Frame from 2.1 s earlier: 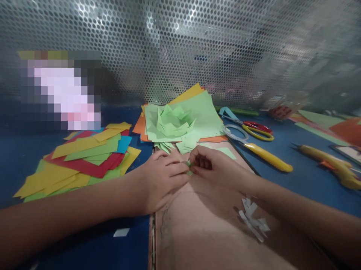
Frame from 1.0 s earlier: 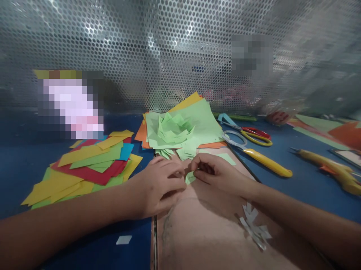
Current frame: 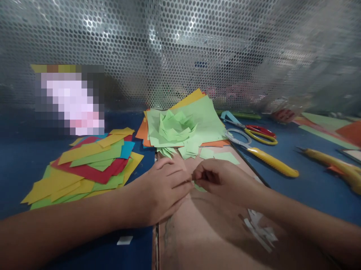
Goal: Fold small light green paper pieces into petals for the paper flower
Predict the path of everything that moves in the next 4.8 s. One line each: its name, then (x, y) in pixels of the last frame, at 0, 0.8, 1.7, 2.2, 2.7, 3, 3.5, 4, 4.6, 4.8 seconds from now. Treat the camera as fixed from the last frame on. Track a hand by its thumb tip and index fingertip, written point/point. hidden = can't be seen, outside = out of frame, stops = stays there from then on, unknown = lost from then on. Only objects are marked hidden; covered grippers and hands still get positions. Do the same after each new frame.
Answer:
left hand: (187, 198)/(196, 188) (186, 201)/(199, 193) (187, 205)/(198, 193) (186, 206)/(199, 195) stops
right hand: (203, 181)/(198, 182) (204, 182)/(197, 183) (207, 185)/(199, 186) (207, 185)/(198, 185) (203, 183)/(197, 186) (203, 183)/(197, 184) (202, 183)/(196, 184) (204, 183)/(197, 188) (205, 183)/(198, 189) (205, 183)/(200, 189)

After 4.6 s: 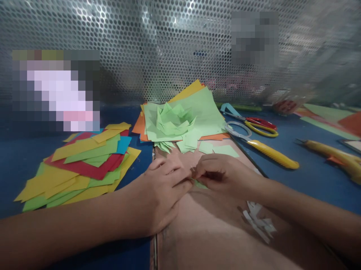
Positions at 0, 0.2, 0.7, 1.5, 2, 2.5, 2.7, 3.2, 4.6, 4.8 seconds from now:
light green folded paper petal: (199, 184) (199, 185) (200, 185) (202, 185) (202, 184) (197, 182) (195, 178) stops
left hand: (183, 201)/(195, 187) (182, 201)/(196, 188) (182, 201)/(192, 192) (181, 197)/(194, 189) (181, 196)/(196, 189) (177, 195)/(196, 188) (181, 197)/(197, 193) (178, 195)/(195, 189) stops
right hand: (204, 177)/(197, 183) (204, 176)/(198, 183) (203, 177)/(196, 184) (206, 178)/(195, 185) (210, 179)/(202, 188) (206, 183)/(202, 185) (206, 171)/(195, 177) (205, 168)/(195, 175) (197, 171)/(196, 177) (198, 171)/(198, 177)

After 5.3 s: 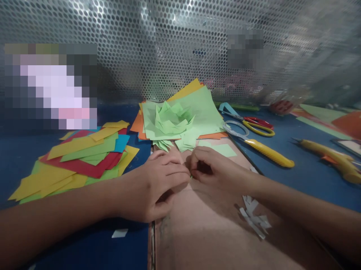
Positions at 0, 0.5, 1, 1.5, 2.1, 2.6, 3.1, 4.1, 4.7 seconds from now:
light green folded paper petal: (191, 177) (191, 177) (191, 177) (191, 178) (192, 177) (194, 172) (190, 171) (187, 161) (188, 164)
left hand: (171, 194)/(193, 187) (174, 196)/(194, 188) (175, 195)/(192, 190) (169, 197)/(184, 197) (173, 198)/(194, 190) (172, 199)/(197, 189) (177, 196)/(188, 191) (187, 171)/(186, 168) (190, 171)/(183, 173)
right hand: (199, 171)/(197, 174) (197, 171)/(197, 173) (199, 171)/(197, 173) (198, 170)/(196, 173) (196, 171)/(195, 169) (200, 169)/(193, 166) (199, 166)/(192, 168) (188, 172)/(190, 169) (187, 172)/(194, 176)

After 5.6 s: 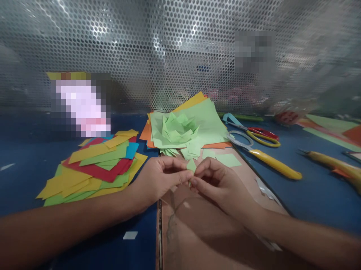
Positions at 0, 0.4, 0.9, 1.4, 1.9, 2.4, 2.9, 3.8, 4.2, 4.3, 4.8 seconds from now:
light green folded paper petal: (191, 167) (191, 171) (194, 169) (194, 171) (198, 168) (198, 169) (201, 176) (203, 174) (204, 175) (204, 175) (197, 168)
left hand: (195, 174)/(188, 175) (194, 175)/(188, 177) (193, 175)/(192, 173) (194, 176)/(189, 179) (194, 177)/(193, 169) (194, 180)/(183, 171) (190, 182)/(187, 180) (188, 178)/(189, 179) (190, 179)/(190, 180) (190, 179)/(189, 179) (192, 179)/(187, 179)
right hand: (189, 178)/(197, 177) (191, 177)/(196, 179) (193, 175)/(200, 181) (193, 178)/(199, 184) (192, 176)/(201, 180) (193, 178)/(193, 174) (192, 180)/(196, 181) (194, 176)/(195, 179) (193, 178)/(194, 179) (193, 178)/(193, 175) (193, 177)/(198, 181)

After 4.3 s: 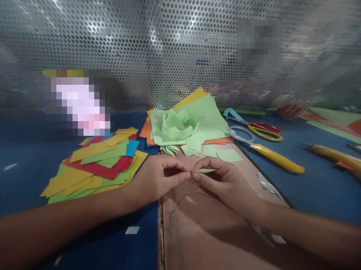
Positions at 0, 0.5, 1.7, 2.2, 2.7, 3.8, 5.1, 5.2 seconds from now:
light green folded paper petal: (204, 171) (197, 163) (204, 184) (205, 183) (204, 185) (204, 187) (196, 168) (197, 166)
left hand: (191, 175)/(190, 175) (193, 175)/(188, 175) (184, 181)/(192, 180) (187, 181)/(191, 181) (186, 180)/(190, 181) (189, 183)/(193, 182) (192, 178)/(184, 168) (192, 172)/(183, 167)
right hand: (193, 174)/(194, 171) (194, 173)/(199, 177) (197, 182)/(203, 180) (198, 180)/(203, 179) (201, 181)/(202, 183) (203, 182)/(202, 182) (194, 178)/(187, 162) (194, 176)/(189, 164)

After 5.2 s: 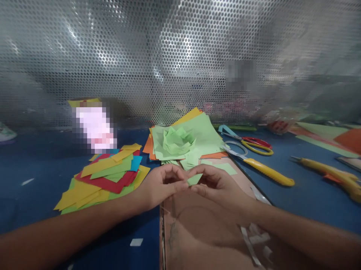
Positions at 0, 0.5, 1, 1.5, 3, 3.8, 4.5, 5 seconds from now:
light green folded paper petal: (194, 179) (178, 163) (173, 164) (171, 167) hidden hidden hidden hidden
small light green paper square: (226, 169) (226, 169) (226, 169) (226, 169) (221, 170) (220, 174) (191, 198) (184, 193)
left hand: (190, 185)/(182, 181) (170, 163)/(176, 164) (166, 167)/(174, 166) (165, 169)/(170, 169) (175, 184)/(182, 178) (190, 198)/(197, 191) (193, 196)/(195, 180) (191, 192)/(186, 189)
right hand: (192, 189)/(187, 178) (183, 159)/(182, 161) (178, 161)/(178, 164) (175, 169)/(171, 167) (227, 170)/(217, 166) (218, 172)/(219, 173) (205, 192)/(193, 191) (199, 201)/(192, 200)

